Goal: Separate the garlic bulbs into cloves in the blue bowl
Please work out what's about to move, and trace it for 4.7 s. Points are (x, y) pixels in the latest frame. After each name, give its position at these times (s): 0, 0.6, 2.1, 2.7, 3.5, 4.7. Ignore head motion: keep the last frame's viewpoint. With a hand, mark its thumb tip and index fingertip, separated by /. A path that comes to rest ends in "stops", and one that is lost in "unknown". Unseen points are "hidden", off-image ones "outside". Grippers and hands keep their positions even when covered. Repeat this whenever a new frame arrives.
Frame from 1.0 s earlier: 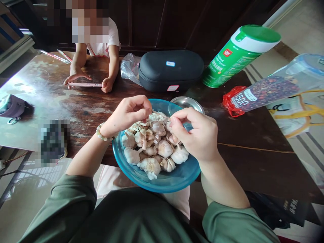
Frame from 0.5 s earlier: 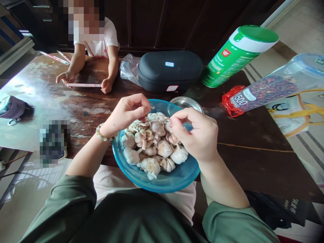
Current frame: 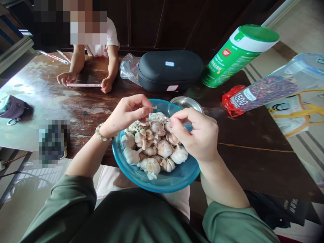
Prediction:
small garlic clove: (171, 122) (159, 118) (159, 123) (158, 123) (156, 118) (158, 122)
left hand: (154, 109)/(150, 114) (157, 122)/(152, 123) (157, 125)/(156, 125) (155, 126)/(154, 127) (156, 121)/(153, 122) (157, 127)/(169, 111)
right hand: (174, 119)/(172, 124) (166, 122)/(159, 117) (165, 125)/(162, 130) (165, 125)/(162, 131) (160, 125)/(158, 118) (161, 125)/(158, 123)

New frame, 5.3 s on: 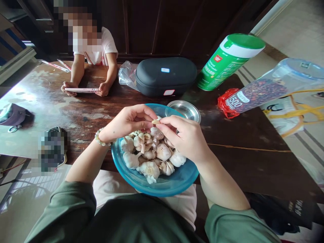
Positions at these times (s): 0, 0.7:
small garlic clove: (156, 122) (170, 116)
left hand: (155, 126)/(156, 120) (154, 118)/(149, 115)
right hand: (159, 125)/(157, 125) (172, 117)/(174, 115)

